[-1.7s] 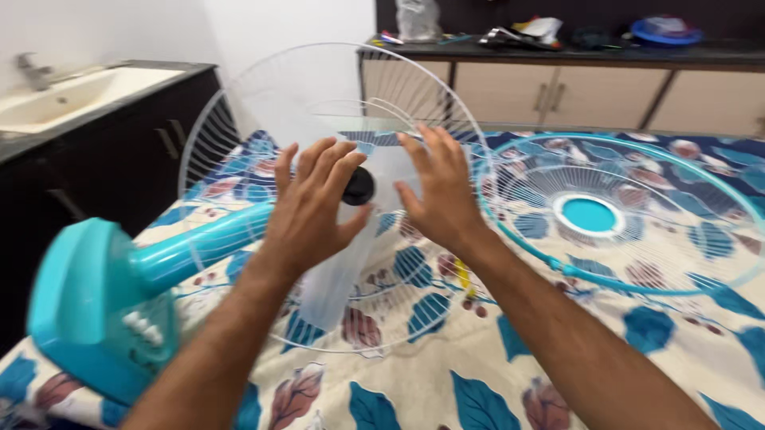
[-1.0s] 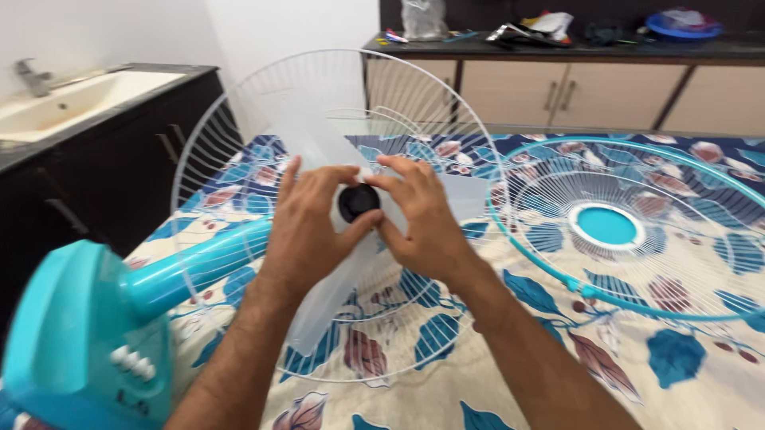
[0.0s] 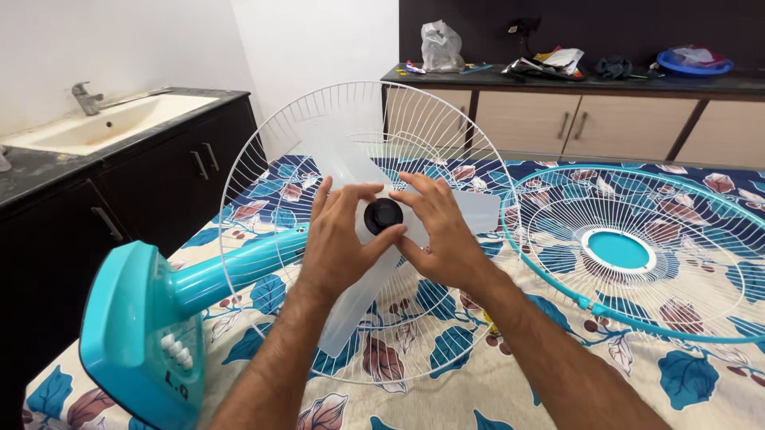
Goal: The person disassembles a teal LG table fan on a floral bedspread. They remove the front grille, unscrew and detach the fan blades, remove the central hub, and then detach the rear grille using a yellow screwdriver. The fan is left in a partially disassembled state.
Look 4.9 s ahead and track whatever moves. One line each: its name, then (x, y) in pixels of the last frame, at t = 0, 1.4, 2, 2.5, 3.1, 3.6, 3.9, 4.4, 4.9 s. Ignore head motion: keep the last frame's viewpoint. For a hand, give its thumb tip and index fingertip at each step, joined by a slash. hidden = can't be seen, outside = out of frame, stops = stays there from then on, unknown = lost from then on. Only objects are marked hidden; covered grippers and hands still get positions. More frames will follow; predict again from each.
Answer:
black round blade cap: (382, 216) (382, 216) (378, 216) (380, 216) (379, 212) (378, 216) (376, 217) (387, 232) (444, 199)
left hand: (394, 232)/(381, 197) (379, 231)/(369, 192) (381, 238)/(370, 192) (382, 241)/(372, 192) (406, 221)/(380, 198) (383, 239)/(371, 166) (376, 238)/(372, 171) (367, 240)/(379, 184) (408, 245)/(396, 209)
right hand: (395, 241)/(392, 195) (401, 217)/(400, 219) (392, 229)/(393, 212) (390, 234)/(384, 199) (408, 217)/(397, 201) (393, 228)/(397, 203) (379, 232)/(386, 205) (379, 225)/(401, 216) (452, 200)/(445, 182)

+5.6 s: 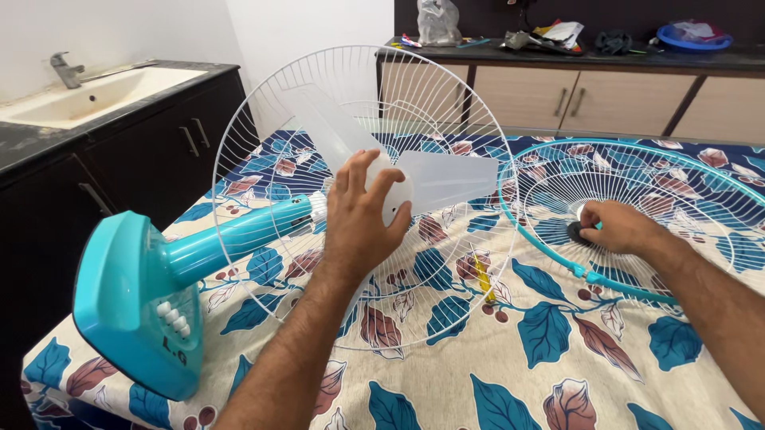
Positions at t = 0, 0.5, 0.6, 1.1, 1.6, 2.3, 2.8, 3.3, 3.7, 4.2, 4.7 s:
translucent three-blade fan propeller: (388, 196) (383, 192) (380, 189) (388, 190) (369, 186) (384, 190) (379, 189) (383, 190) (379, 184) (376, 173) (386, 155)
left hand: (406, 206)/(400, 180) (398, 198)/(394, 186) (395, 200)/(390, 184) (381, 184)/(366, 163) (351, 188)/(350, 190) (278, 146)/(264, 147) (340, 180)/(317, 164) (302, 190)/(300, 199) (388, 239)/(366, 202) (385, 228)/(365, 190) (386, 200)/(369, 165)
right hand: (582, 232)/(587, 222) (548, 184)/(549, 178) (558, 194)/(556, 186) (562, 192)/(569, 171) (398, 173)/(398, 150) (420, 205)/(429, 169) (402, 202)/(416, 158) (399, 188)/(401, 198) (399, 182)/(396, 200) (405, 159)/(409, 190) (412, 165)/(406, 170)

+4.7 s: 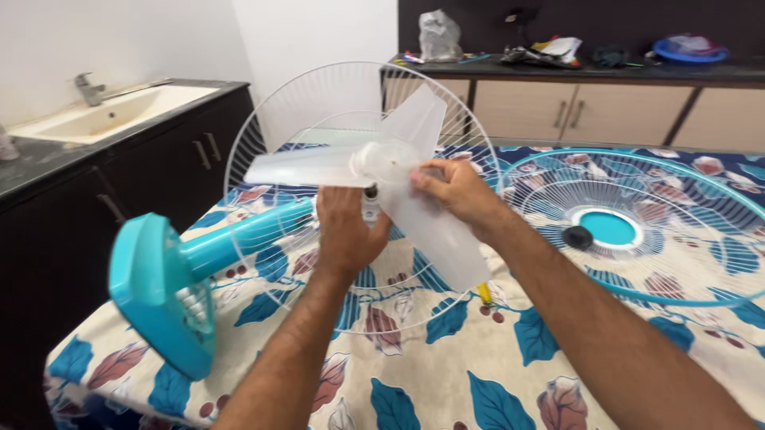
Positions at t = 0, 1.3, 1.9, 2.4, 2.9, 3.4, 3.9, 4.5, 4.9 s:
translucent three-blade fan propeller: (388, 164) (639, 206) (615, 221) stops
left hand: (389, 206)/(372, 174) (381, 183)/(378, 180) (384, 203)/(378, 179) (384, 212)/(381, 181) (392, 192)/(369, 177) (389, 202)/(357, 175) (385, 202)/(371, 171) (385, 208)/(360, 173) (381, 203)/(371, 170)
right hand: (412, 173)/(407, 178) (645, 201)/(646, 208) (579, 162)/(591, 151) (485, 193)/(500, 166) (481, 197)/(502, 161) (396, 230)/(401, 195) stops

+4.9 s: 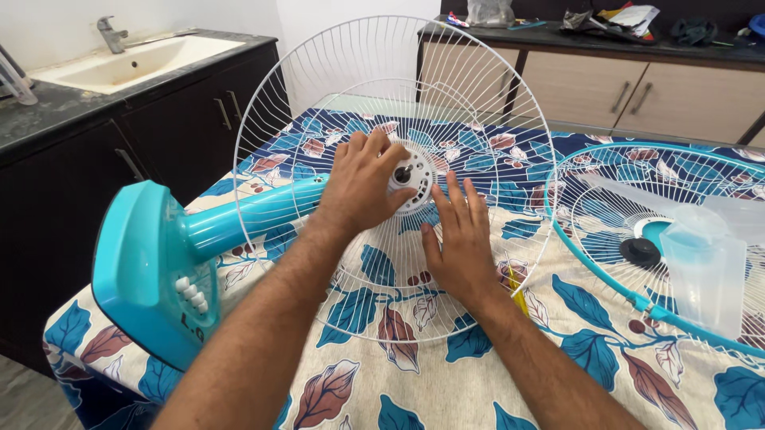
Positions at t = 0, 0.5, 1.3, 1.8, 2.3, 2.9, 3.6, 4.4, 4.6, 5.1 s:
left hand: (411, 195)/(402, 155) (399, 199)/(387, 164) (414, 193)/(393, 150) (408, 196)/(392, 163) (401, 206)/(401, 153) (418, 195)/(386, 157) (412, 205)/(385, 173) (403, 206)/(399, 156) (402, 200)/(387, 167) (402, 203)/(384, 175)
right hand: (425, 229)/(435, 188) (425, 228)/(435, 188) (401, 249)/(430, 187) (396, 256)/(429, 187) stops

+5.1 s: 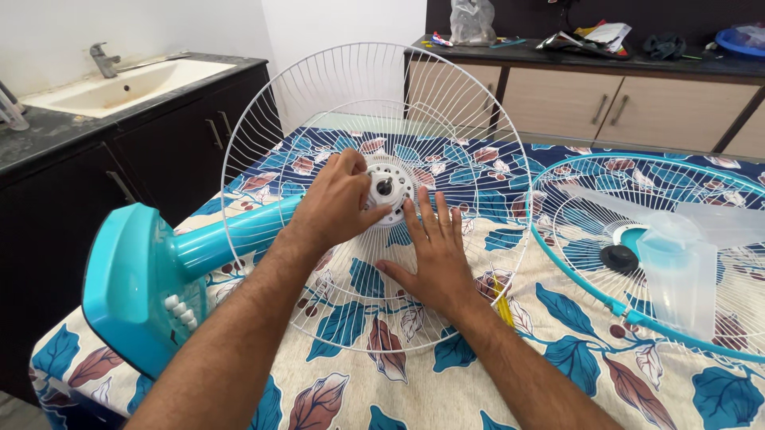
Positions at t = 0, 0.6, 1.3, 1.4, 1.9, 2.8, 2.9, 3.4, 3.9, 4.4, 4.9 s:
left hand: (389, 213)/(371, 187) (385, 218)/(387, 161) (405, 206)/(367, 170) (406, 211)/(369, 179) (390, 211)/(369, 178) (393, 220)/(375, 174) (393, 219)/(370, 185) (398, 210)/(374, 171) (400, 215)/(383, 172) (404, 209)/(392, 166) (389, 210)/(385, 173)
right hand: (379, 267)/(409, 201) (378, 267)/(408, 202) (376, 267)/(408, 200) (377, 267)/(409, 199) (377, 268)/(408, 201) (378, 269)/(408, 203) (378, 269)/(409, 203) (378, 269)/(408, 202) (376, 269)/(408, 202) (412, 198)/(417, 186) (410, 187)/(409, 194)

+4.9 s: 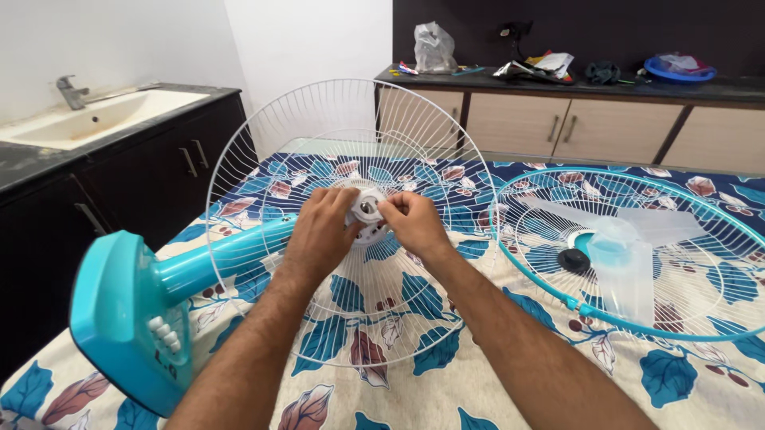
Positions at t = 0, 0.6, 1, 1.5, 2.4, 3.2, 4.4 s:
white plastic lock nut: (368, 208) (365, 198) (367, 188) (530, 176) (544, 247) stops
teal table fan body: (188, 274) (188, 274) (188, 274) (188, 274) (188, 274) (188, 274) (195, 258)
left hand: (362, 225)/(357, 191) (363, 220)/(355, 201) (362, 219)/(352, 198) (365, 217)/(355, 197) (370, 219)/(360, 201) (340, 215)/(337, 197) (271, 271)/(272, 228)
right hand: (380, 203)/(381, 209) (381, 200)/(377, 201) (386, 186)/(377, 187) (539, 173)/(540, 162) (452, 196)/(484, 157) (465, 234)/(466, 218) (473, 229)/(465, 222)

